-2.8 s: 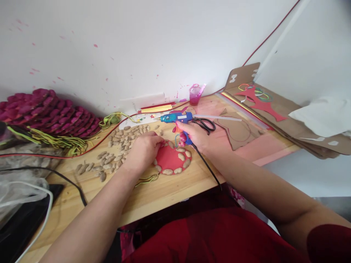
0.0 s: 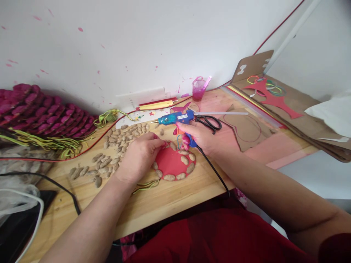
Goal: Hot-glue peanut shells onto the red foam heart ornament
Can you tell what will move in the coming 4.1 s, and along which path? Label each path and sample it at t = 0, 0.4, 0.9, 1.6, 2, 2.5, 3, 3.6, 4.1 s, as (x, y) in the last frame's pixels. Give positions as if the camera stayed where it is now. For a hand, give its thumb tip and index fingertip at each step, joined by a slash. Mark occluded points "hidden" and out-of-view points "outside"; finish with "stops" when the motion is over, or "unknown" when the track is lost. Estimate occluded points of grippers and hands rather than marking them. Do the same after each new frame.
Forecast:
left hand: (162, 143)/(167, 147) (162, 144)/(168, 147) (161, 143)/(166, 146) (162, 144)/(168, 147) (162, 144)/(167, 147) (157, 143)/(162, 144) (162, 144)/(165, 147) (158, 143)/(164, 144) (155, 145)/(164, 145)

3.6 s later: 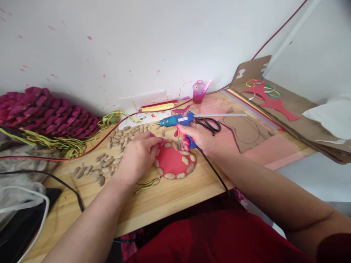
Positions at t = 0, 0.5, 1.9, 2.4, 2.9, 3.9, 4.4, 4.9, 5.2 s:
blue hot glue gun: (182, 121) (183, 121) (188, 118) (191, 114) (190, 114) (199, 107) (183, 106) (191, 113) (196, 121)
left hand: (159, 143)/(165, 145) (156, 145)/(165, 146) (150, 163)/(151, 148) (101, 167)/(104, 163) (119, 174)/(123, 163) (163, 174)/(164, 167) (155, 170)/(159, 162) (153, 173)/(160, 161) (153, 182)/(158, 167)
right hand: (174, 123)/(179, 134) (174, 123)/(180, 133) (179, 121)/(185, 129) (180, 117)/(187, 126) (182, 119)/(186, 126) (194, 108)/(194, 125) (176, 106)/(176, 117) (183, 118)/(186, 124) (190, 127)/(193, 126)

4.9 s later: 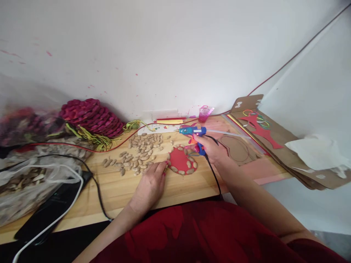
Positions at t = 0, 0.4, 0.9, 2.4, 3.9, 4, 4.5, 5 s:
blue hot glue gun: (196, 131) (200, 138) (203, 138) stops
left hand: (162, 172)/(168, 164) (161, 179)/(167, 168) (140, 171)/(139, 179) (115, 153)/(118, 148) (100, 157)/(109, 154) (101, 158)/(110, 156) (108, 158)/(113, 157) (99, 177)/(103, 178)
right hand: (191, 134)/(192, 139) (195, 142)/(196, 141) (198, 143)/(201, 144) (197, 143)/(201, 148) stops

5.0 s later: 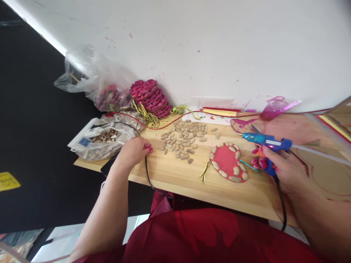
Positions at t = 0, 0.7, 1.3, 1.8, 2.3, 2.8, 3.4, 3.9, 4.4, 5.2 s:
blue hot glue gun: (271, 143) (272, 143) (271, 143) (274, 143) (277, 143) (279, 142) (276, 142) (276, 141) (277, 142) (280, 143)
peanut shell: hidden hidden (164, 137) (166, 137) (211, 148) (230, 146) (230, 150) stops
left hand: (148, 150)/(150, 151) (159, 131)/(161, 133) (161, 135)/(162, 136) (162, 138)/(159, 139) (202, 145)/(201, 146) (223, 147)/(222, 149) (221, 146)/(223, 149) (221, 141)/(219, 144) (217, 146)/(210, 152) (220, 146)/(221, 148)
right hand: (260, 147)/(258, 152) (259, 146)/(260, 155) (259, 146)/(258, 153) (264, 145)/(261, 152) (269, 144)/(264, 151) (269, 143)/(264, 151) (265, 144)/(261, 151) (266, 144)/(260, 151) (267, 144)/(262, 151) (272, 145)/(261, 148)

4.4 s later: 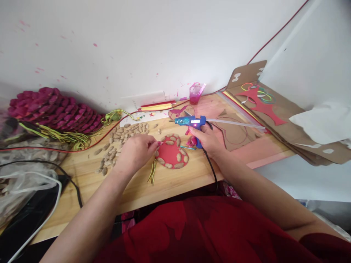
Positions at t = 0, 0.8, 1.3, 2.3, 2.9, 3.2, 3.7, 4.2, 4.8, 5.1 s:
red foam heart ornament: (171, 153) (171, 153) (170, 153) (169, 157) (165, 160) stops
peanut shell: (170, 142) (170, 142) (170, 142) hidden (155, 155) (157, 156) stops
left hand: (157, 142)/(154, 149) (159, 141)/(163, 141) (161, 155)/(162, 153) (170, 150)/(172, 149) (151, 157)/(149, 158) (155, 156)/(154, 157) (159, 154)/(157, 154) (156, 154)/(154, 157) (152, 156)/(160, 157) (153, 154)/(154, 156)

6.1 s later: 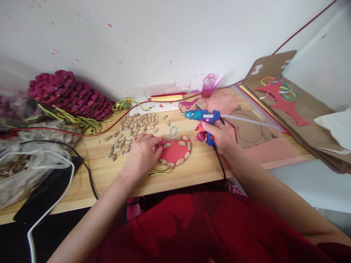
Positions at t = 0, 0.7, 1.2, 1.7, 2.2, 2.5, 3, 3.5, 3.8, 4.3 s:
left hand: (162, 145)/(163, 146) (161, 143)/(161, 145) (151, 138)/(152, 142) (154, 139)/(154, 144) (154, 139)/(157, 145) (156, 140)/(157, 147) (162, 146)/(163, 144) stops

